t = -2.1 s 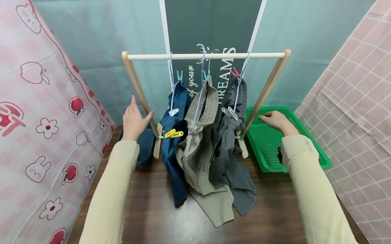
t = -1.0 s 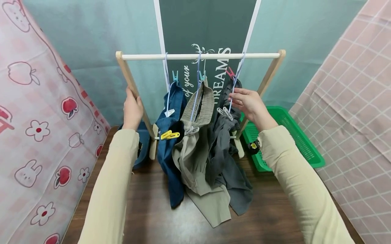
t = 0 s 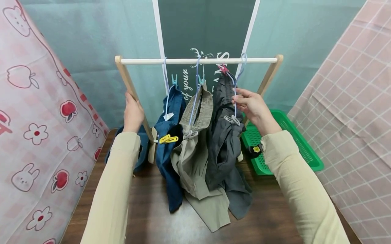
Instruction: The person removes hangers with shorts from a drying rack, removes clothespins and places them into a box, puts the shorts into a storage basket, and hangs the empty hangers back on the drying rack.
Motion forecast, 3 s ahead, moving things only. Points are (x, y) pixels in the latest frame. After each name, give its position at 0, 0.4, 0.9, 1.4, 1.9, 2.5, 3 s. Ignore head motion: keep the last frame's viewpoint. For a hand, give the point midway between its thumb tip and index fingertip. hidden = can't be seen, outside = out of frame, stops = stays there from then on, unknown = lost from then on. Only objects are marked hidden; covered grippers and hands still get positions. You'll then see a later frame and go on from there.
dark gray shorts: (225, 146) (229, 141) (232, 141) (236, 146) (240, 146) (249, 143) (267, 146)
light blue wire hanger: (236, 83) (242, 82) (246, 98) (257, 107) (268, 113) (301, 121) (337, 130)
red clothespin: (223, 69) (225, 56) (220, 71) (227, 82) (237, 85) (266, 82) (305, 84)
gray clothespin: (232, 120) (238, 122) (250, 135) (259, 145) (270, 154) (296, 158) (320, 167)
right hand: (240, 91) (244, 90) (250, 102) (263, 107) (273, 112) (305, 119) (341, 128)

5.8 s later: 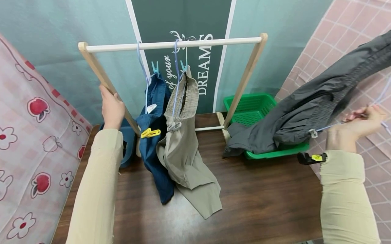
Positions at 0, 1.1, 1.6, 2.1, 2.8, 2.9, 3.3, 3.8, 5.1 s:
dark gray shorts: hidden (309, 109) (313, 109) (317, 109) (287, 111) (286, 111) (281, 114) (277, 121) (273, 131)
light blue wire hanger: hidden (364, 111) (372, 109) (380, 108) (334, 102) (332, 103) (326, 103) (323, 108) (301, 113)
red clothespin: hidden hidden hidden hidden (313, 53) (309, 55) (298, 60) (282, 76) (251, 105)
gray clothespin: hidden (309, 128) (319, 128) (330, 128) (316, 137) (314, 137) (314, 140) hidden hidden

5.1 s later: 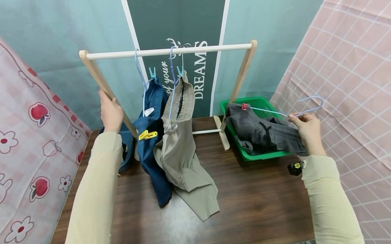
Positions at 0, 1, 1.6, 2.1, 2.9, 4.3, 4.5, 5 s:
dark gray shorts: (266, 132) (261, 135) (264, 135) (262, 136) (263, 138) (259, 138) stops
light blue wire hanger: (292, 114) (279, 117) (276, 118) (273, 120) (269, 122) stops
red clothespin: (244, 107) (231, 117) (229, 120) (227, 125) (224, 131) (221, 130) stops
left hand: (107, 90) (97, 78) (222, 129) (228, 127) (230, 132) (225, 129) stops
right hand: (296, 114) (284, 114) (280, 115) (278, 118) (273, 121) stops

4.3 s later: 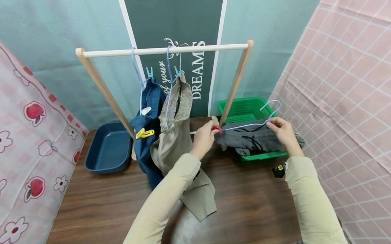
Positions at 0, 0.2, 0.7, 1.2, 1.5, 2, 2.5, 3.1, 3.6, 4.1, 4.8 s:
red clothespin: (218, 130) (218, 131) (218, 131) (215, 127) (217, 127) (216, 123) (211, 119) (212, 110) (213, 85) (142, 55) (78, 105)
left hand: (222, 128) (221, 129) (221, 130) (215, 125) (216, 124) (216, 121) (210, 119) (209, 108) (208, 85) (136, 59) (74, 108)

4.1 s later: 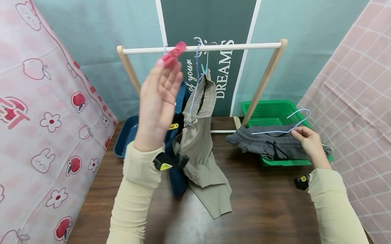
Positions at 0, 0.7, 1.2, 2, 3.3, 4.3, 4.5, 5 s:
red clothespin: (174, 54) (114, 98) (126, 128) (133, 145) (127, 134) hidden hidden hidden
left hand: (168, 57) (111, 100) (123, 129) (136, 146) (131, 134) (171, 96) (217, 116) (242, 136)

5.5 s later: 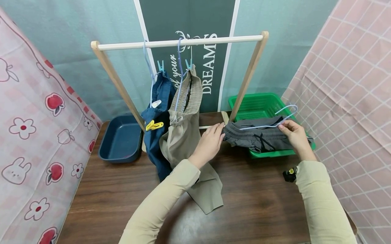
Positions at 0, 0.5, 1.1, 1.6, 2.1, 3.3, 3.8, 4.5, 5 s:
dark gray shorts: (262, 135) (263, 135) (265, 135) (266, 135) (265, 135) (267, 136) (274, 133) (285, 132) (279, 132)
light blue wire hanger: (276, 125) (277, 126) (278, 126) (277, 126) (276, 123) (276, 120) (285, 108) (300, 102) (279, 103)
gray clothespin: hidden hidden (295, 134) (300, 135) (298, 134) (309, 130) (323, 121) (338, 121) (306, 116)
left hand: (229, 129) (235, 131) (234, 132) (233, 132) (233, 133) (231, 129) (231, 124) (233, 126) (242, 127)
right hand: (284, 125) (285, 127) (298, 120) (321, 131) (306, 136) (314, 134) (329, 125) (347, 122) (320, 122)

